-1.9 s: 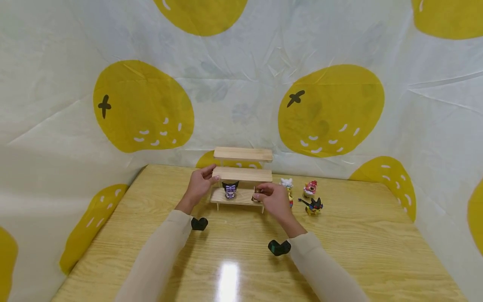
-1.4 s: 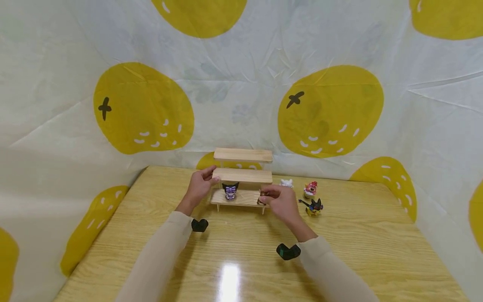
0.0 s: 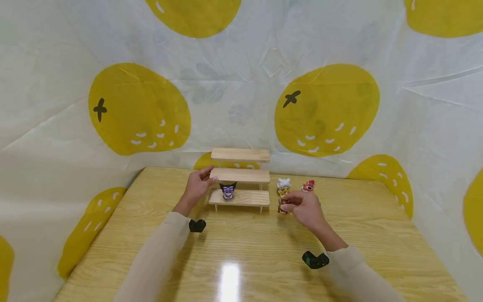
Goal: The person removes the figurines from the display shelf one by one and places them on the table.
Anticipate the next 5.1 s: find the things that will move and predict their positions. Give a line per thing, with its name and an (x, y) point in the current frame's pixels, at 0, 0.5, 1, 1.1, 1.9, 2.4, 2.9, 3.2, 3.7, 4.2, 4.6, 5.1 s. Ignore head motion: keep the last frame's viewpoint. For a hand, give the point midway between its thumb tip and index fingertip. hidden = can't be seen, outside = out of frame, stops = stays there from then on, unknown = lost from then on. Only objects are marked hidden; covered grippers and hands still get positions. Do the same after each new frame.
small brown figurine: (281, 206) (289, 208) (296, 211) (297, 211) (304, 217) (308, 219) (311, 221) (311, 222) (313, 223) stops
right hand: (286, 204) (293, 206) (300, 209) (301, 209) (308, 214) (312, 217) (315, 218) (316, 219) (317, 220) stops

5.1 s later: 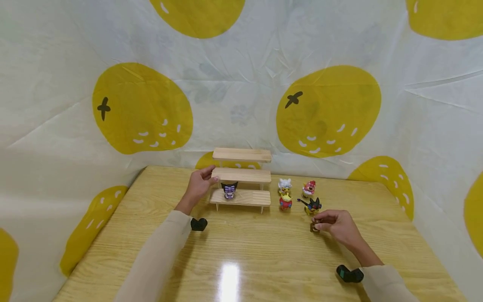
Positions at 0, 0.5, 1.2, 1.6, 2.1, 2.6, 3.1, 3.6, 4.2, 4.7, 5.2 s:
right hand: (319, 223) (320, 224) (322, 222) (324, 214) (309, 208) (290, 207) (273, 202) (255, 195) (235, 189) (230, 190) (236, 193)

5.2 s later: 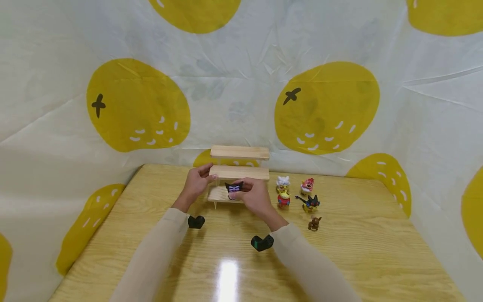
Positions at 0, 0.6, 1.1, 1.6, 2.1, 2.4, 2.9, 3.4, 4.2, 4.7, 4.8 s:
purple figurine with black ears: (234, 190) (250, 196) (265, 201) (274, 203) (280, 204) (283, 206) (284, 208) stops
right hand: (234, 190) (250, 197) (265, 201) (274, 202) (281, 204) (283, 206) (285, 207) (286, 210) stops

